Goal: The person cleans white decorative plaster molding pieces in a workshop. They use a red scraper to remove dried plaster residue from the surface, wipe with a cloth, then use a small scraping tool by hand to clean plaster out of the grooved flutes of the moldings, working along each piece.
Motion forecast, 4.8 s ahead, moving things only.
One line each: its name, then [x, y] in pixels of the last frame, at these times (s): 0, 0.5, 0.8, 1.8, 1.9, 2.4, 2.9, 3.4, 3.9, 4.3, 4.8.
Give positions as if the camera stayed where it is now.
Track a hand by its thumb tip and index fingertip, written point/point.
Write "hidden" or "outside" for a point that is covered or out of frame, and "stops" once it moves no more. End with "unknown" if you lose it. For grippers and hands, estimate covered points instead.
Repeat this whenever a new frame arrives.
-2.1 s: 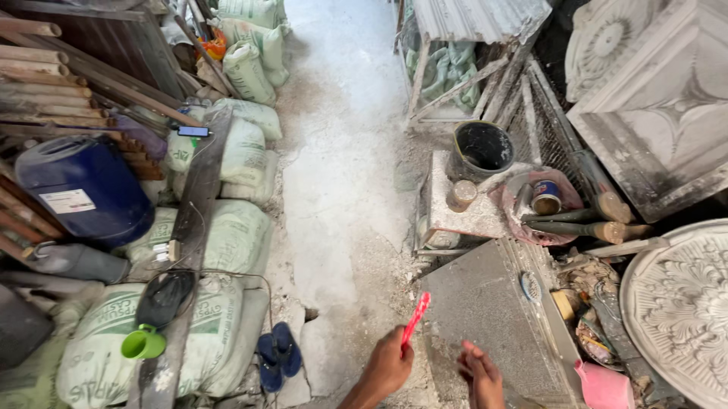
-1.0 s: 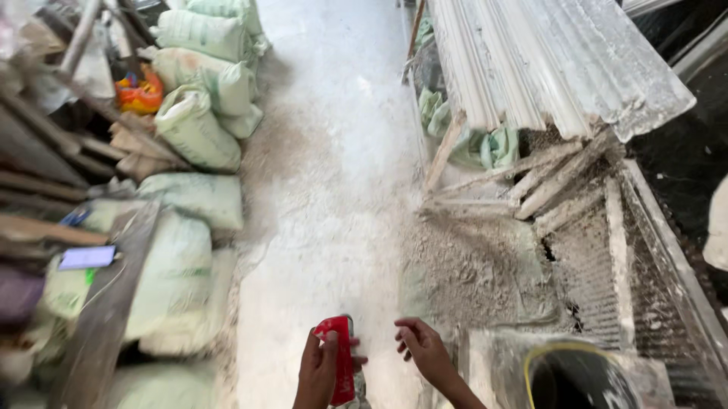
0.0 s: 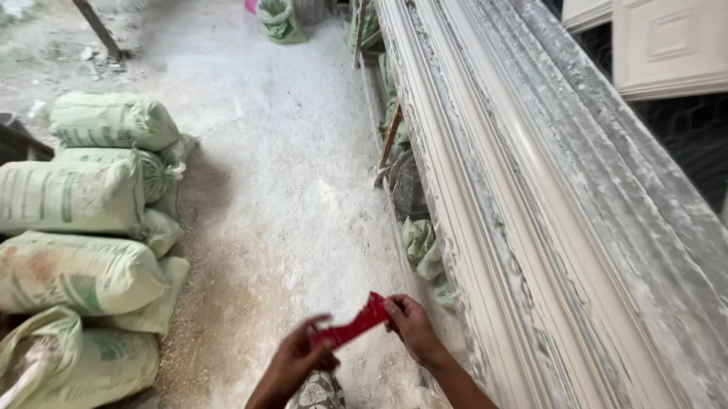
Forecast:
red plastic scraper: [353, 326] [295, 119] [258, 76] outside outside outside outside outside stops
white cloth: hidden hidden hidden outside outside outside outside outside outside outside [357, 35]
left hand: [328, 344]/[330, 321] [302, 128]/[303, 123] [281, 77]/[288, 84] outside outside [418, 2]/[417, 2] [418, 7]/[419, 5] outside outside outside outside/[336, 1]
right hand: [387, 304]/[384, 304] [348, 178]/[343, 183] [386, 120]/[381, 130] [389, 22]/[385, 27] [392, 20]/[387, 25] [410, 31]/[402, 34] [403, 31]/[398, 36] [420, 23]/[408, 31] [420, 17]/[419, 26] [438, 12]/[442, 22] [363, 39]/[372, 43]

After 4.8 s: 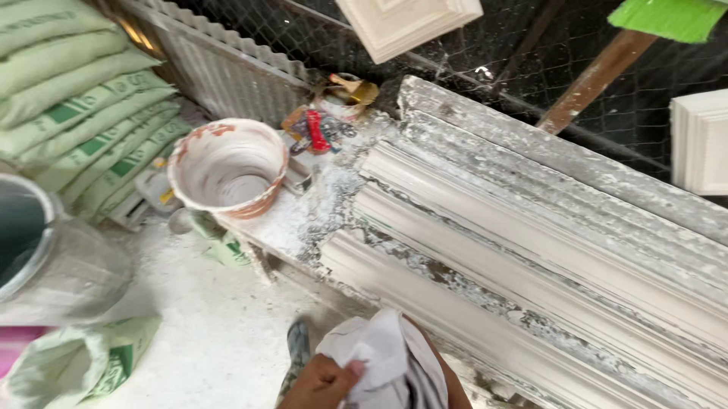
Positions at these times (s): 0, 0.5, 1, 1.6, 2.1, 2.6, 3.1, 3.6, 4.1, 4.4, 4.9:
white cloth: [381, 361] outside outside [300, 390] [343, 387] outside outside outside [310, 375] [304, 402] outside
left hand: [352, 372]/[332, 386] outside [199, 403]/[219, 383] [266, 323]/[290, 328] [294, 395]/[296, 393] [259, 397]/[256, 402] outside [341, 383]/[365, 378] [313, 352]/[338, 340] [305, 376]/[333, 355] outside
right hand: [395, 356]/[397, 338] outside/[383, 398] outside [420, 368]/[409, 359] [434, 376]/[437, 364] outside [344, 305]/[347, 287] [387, 304]/[382, 293] outside/[329, 369] outside outside

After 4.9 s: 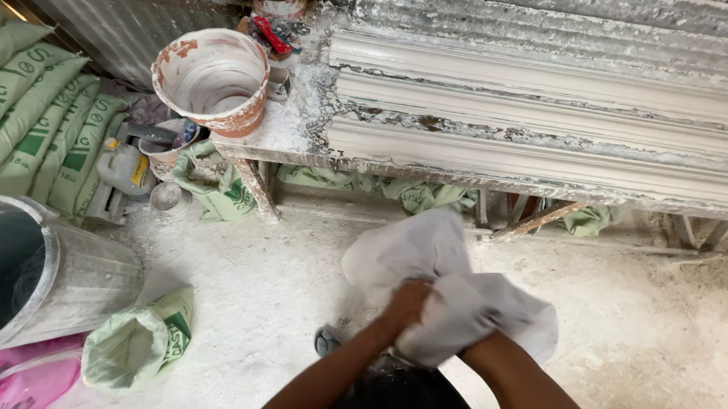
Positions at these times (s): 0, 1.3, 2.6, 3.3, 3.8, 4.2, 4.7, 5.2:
white cloth: [449, 290] [389, 281] [405, 81] outside outside outside hidden hidden
plaster-coated orange bucket: [212, 80] [212, 80] [212, 80] [212, 80] [212, 80] [212, 80] [227, 94] [246, 126]
small rectangular metal scoop: [279, 83] [279, 83] [279, 83] [279, 83] [279, 83] [279, 83] [285, 84] [299, 95]
left hand: [433, 308]/[429, 279] [407, 257]/[404, 246] [406, 130]/[389, 98] outside outside [358, 48]/[353, 34] [172, 79]/[159, 77] [190, 95]/[189, 108]
right hand: [412, 256]/[399, 249] [402, 230]/[394, 220] [410, 64]/[400, 23] [478, 29]/[479, 24] [424, 94]/[421, 92] [381, 119]/[376, 123] [307, 111]/[300, 106] [320, 128]/[317, 121]

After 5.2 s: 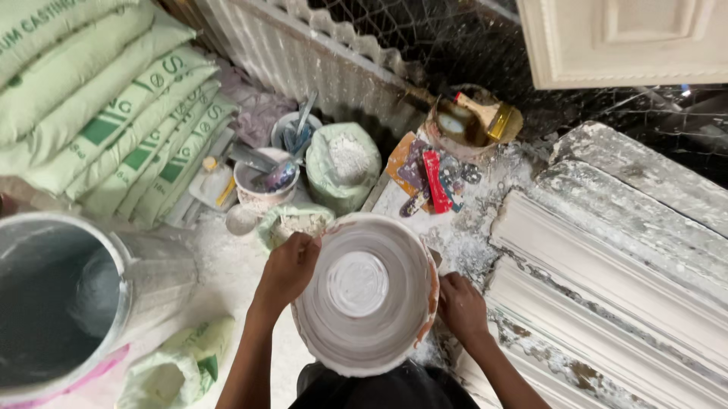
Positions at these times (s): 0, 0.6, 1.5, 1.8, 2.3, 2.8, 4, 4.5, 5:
plaster-coated orange bucket: [364, 293] [350, 259] [356, 202] [366, 189] [366, 157] [335, 139] [351, 148] stops
small rectangular metal scoop: [436, 264] [432, 262] [345, 191] [344, 183] [351, 161] [325, 152] [347, 162] stops
small dark-handled metal scraping tool: [413, 204] [413, 204] [413, 204] [413, 204] [413, 204] [413, 204] [430, 196] [381, 229] [356, 277]
left hand: [317, 243]/[309, 248] [285, 226]/[280, 228] [295, 205]/[293, 213] [305, 197]/[300, 205] [305, 170]/[302, 178] [317, 162]/[316, 174] [427, 218]/[415, 201] [382, 256]/[369, 238] [352, 290]/[347, 255]
right hand: [440, 294]/[439, 283] [435, 284]/[436, 277] [363, 217]/[367, 216] [357, 207]/[362, 207] [359, 186]/[361, 182] [424, 248]/[420, 246] [431, 229]/[433, 211] [411, 248]/[405, 244] [370, 277]/[367, 292]

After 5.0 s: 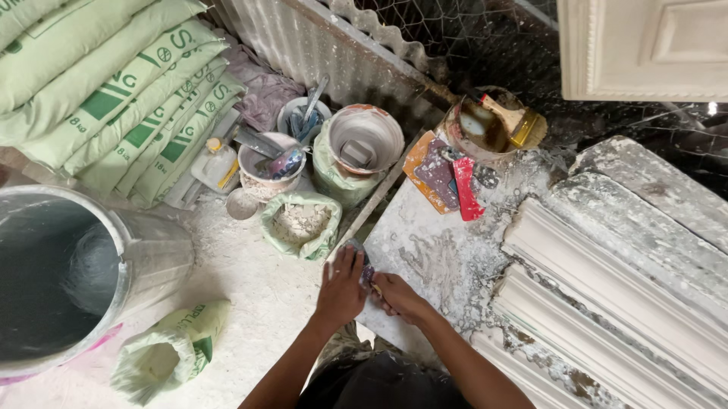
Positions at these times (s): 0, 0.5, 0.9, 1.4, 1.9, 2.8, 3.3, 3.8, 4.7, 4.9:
small dark-handled metal scraping tool: [366, 276] [402, 290] [372, 273] [376, 285] [329, 277] [412, 306] [420, 373] [426, 369] [420, 361] [403, 374]
left hand: [358, 286]/[355, 251] [383, 304]/[372, 266] [368, 279]/[363, 252] [385, 292]/[379, 278] [333, 291]/[332, 284] [401, 329]/[400, 305] [414, 401]/[408, 378] [411, 395]/[410, 373] [408, 383]/[402, 372] [397, 394]/[389, 386]
right hand: [376, 274]/[372, 289] [410, 307]/[412, 306] [375, 284]/[383, 274] [387, 314]/[391, 304] [398, 311]/[397, 298] [474, 348]/[471, 338] [466, 378]/[467, 356] [465, 371]/[464, 349] [450, 358]/[450, 334] [429, 341]/[434, 334]

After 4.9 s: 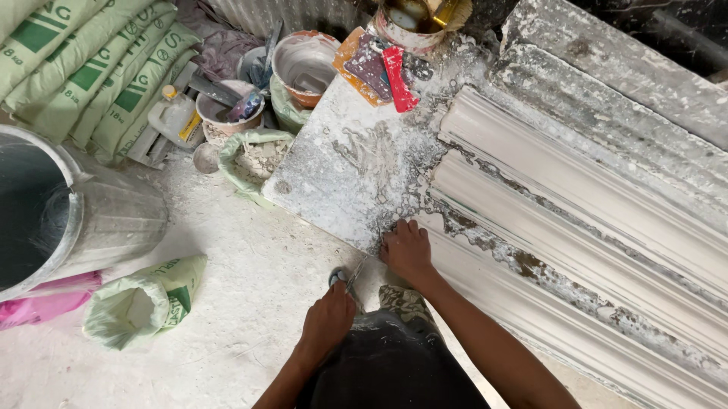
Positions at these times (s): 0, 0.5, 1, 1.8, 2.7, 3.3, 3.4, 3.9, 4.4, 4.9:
small dark-handled metal scraping tool: [354, 276] [380, 263] [390, 259] [392, 251] [391, 244] [401, 239] [400, 238] [399, 231] [389, 224] [410, 203]
left hand: [350, 296]/[343, 291] [372, 288]/[370, 272] [378, 279]/[378, 267] [377, 270]/[377, 259] [376, 258]/[372, 251] [392, 256]/[387, 251] [398, 256]/[389, 248] [386, 243]/[383, 237] [386, 238]/[380, 232] [403, 222]/[402, 210]
right hand: [383, 250]/[389, 244] [423, 235]/[414, 248] [420, 241]/[428, 229] [416, 244]/[419, 241] [411, 243]/[421, 248] [415, 251]/[421, 256] [415, 252]/[419, 257] [416, 249]/[423, 255] [419, 239]/[422, 239] [416, 184]/[420, 181]

